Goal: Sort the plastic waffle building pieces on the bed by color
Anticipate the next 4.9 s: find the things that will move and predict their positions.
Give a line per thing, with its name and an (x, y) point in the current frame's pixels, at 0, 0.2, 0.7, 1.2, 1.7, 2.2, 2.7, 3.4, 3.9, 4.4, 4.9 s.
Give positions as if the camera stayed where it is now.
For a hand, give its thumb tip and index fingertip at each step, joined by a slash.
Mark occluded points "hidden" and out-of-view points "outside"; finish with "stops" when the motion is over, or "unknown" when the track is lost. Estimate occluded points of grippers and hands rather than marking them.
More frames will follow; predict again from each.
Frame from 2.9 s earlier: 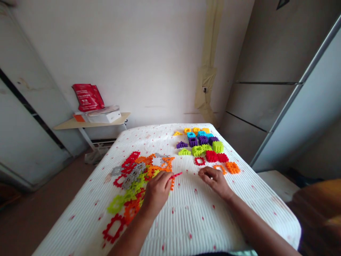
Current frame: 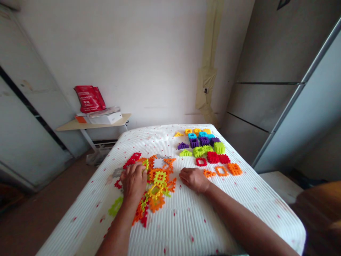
green square frame piece: hidden (149, 166) (162, 170) (163, 169) (196, 147) (199, 149) stops
left hand: (144, 171)/(146, 170) (143, 169)/(146, 166) (157, 169)/(157, 168) (160, 170)/(160, 170) (157, 163)/(158, 161) (155, 167)/(157, 165) (156, 167)/(158, 165) (156, 168)/(158, 165) (132, 160)/(133, 157) (122, 243)/(118, 205) (140, 217)/(133, 187)
right hand: (182, 177)/(184, 181) (182, 176)/(184, 180) (180, 172)/(177, 167) (167, 180)/(164, 166) (196, 151)/(195, 142) (204, 153)/(199, 142) (203, 154)/(196, 144) (201, 155)/(194, 143) (186, 180)/(185, 183) stops

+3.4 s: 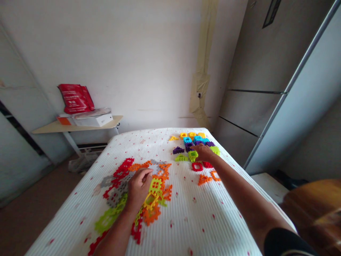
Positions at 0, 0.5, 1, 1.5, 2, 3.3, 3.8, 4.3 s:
green square frame piece: hidden hidden hidden hidden hidden (132, 197) (135, 195) (138, 186)
red square frame piece: (96, 245) (96, 245) (96, 253) hidden hidden (111, 238) hidden hidden
orange square lattice piece: hidden (123, 228) (123, 228) (126, 224) (127, 222) (128, 227) stops
left hand: (151, 175)/(153, 173) (125, 169)/(127, 165) outside/(108, 221) (132, 233)/(125, 198) (129, 225)/(122, 199) (111, 218)/(118, 206) (137, 198)/(136, 194) (138, 191)/(139, 191)
right hand: (197, 159)/(190, 147) (183, 187)/(182, 191) stops

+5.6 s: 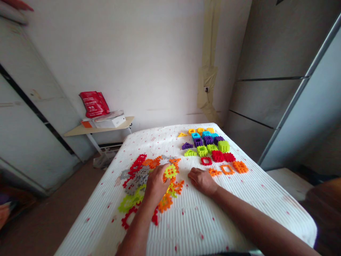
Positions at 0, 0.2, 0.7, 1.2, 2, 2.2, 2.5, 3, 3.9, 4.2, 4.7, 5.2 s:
green square lattice piece: (170, 171) (174, 171) (174, 173) (179, 176) (204, 146) (213, 138) (211, 143) (211, 144) stops
green square frame piece: (154, 175) (154, 174) (154, 174) (154, 174) (154, 174) (154, 174) (154, 174) (154, 174) (154, 175) (153, 175) (160, 172) (168, 175)
left hand: (166, 178)/(170, 165) (170, 177)/(171, 167) (173, 175)/(163, 163) (177, 178)/(165, 161) (175, 180)/(178, 176) (180, 183)/(184, 182) (179, 182)/(183, 182) (178, 182)/(183, 182) (153, 178)/(155, 174) (153, 182)/(156, 178) (160, 178)/(162, 175) (164, 182)/(167, 179)
right hand: (191, 177)/(192, 182) (191, 177)/(192, 181) (189, 179)/(185, 172) (182, 186)/(177, 170) (202, 153)/(199, 143) (214, 143)/(211, 134) (214, 148)/(209, 140) unknown

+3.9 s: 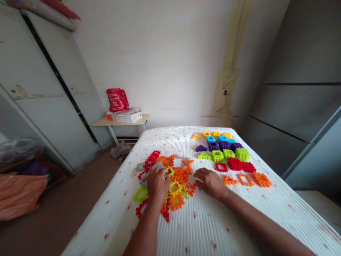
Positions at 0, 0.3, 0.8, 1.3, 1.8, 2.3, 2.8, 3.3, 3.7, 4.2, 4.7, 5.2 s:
green square frame piece: (169, 172) (168, 172) (176, 170) (183, 174) (188, 180) (189, 178) (187, 178) (212, 154) (217, 152) stops
left hand: (167, 175)/(169, 172) (166, 179)/(170, 176) (174, 176)/(176, 173) (177, 180)/(181, 178) (181, 183)/(186, 182) (183, 181)/(181, 170) (184, 181)/(180, 171) (181, 178)/(178, 169) (181, 178)/(179, 169) (171, 174)/(171, 169) (165, 178)/(167, 175) (170, 181)/(168, 176)
right hand: (198, 181)/(195, 180) (196, 182)/(196, 186) (197, 180)/(194, 182) (197, 182)/(192, 171) (192, 186)/(188, 172) (194, 186)/(188, 172) (188, 187)/(185, 171) (211, 158)/(207, 149) (219, 157)/(215, 149) (217, 156)/(212, 148) (199, 183)/(199, 185) (198, 182)/(200, 187)

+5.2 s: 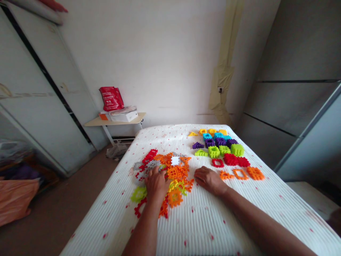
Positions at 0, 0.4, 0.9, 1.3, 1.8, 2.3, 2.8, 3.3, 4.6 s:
green triangle piece: hidden hidden (171, 166) (171, 164) (172, 166) (173, 166) (195, 148) (200, 150) (200, 151)
left hand: (168, 179)/(166, 174) (166, 174)/(167, 170) (165, 169)/(167, 168) (164, 167)/(163, 168) (166, 168)/(166, 169) (167, 167)/(168, 169) (164, 166)/(166, 168) (165, 166)/(167, 168) (162, 171)/(165, 165)
right hand: (195, 178)/(198, 183) (195, 178)/(197, 182) (195, 178)/(197, 182) (195, 176)/(194, 176) (174, 171)/(171, 165) (175, 170)/(172, 163) (199, 151)/(196, 146) (205, 150)/(201, 148) (187, 177)/(185, 175)

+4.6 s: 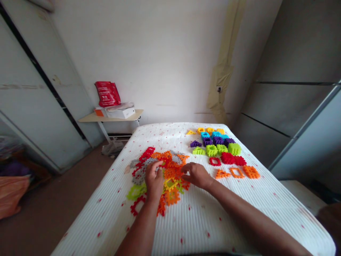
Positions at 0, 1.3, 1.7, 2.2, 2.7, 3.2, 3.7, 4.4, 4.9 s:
green triangle piece: (180, 189) (186, 170) (181, 169) (174, 166) (195, 147) (197, 149) stops
left hand: (160, 169)/(163, 163) (181, 180)/(184, 178) (176, 174)/(178, 175) (169, 168)/(168, 169) (170, 168)/(168, 166) (170, 168)/(169, 167) (170, 168)/(169, 167) (159, 176)/(160, 175) (159, 176)/(158, 174)
right hand: (184, 176)/(182, 173) (188, 166)/(187, 164) (183, 163)/(184, 166) (177, 169)/(173, 160) (197, 150)/(195, 144) (201, 151)/(196, 147) (201, 151)/(195, 147) (191, 165)/(188, 163) (191, 175)/(191, 176)

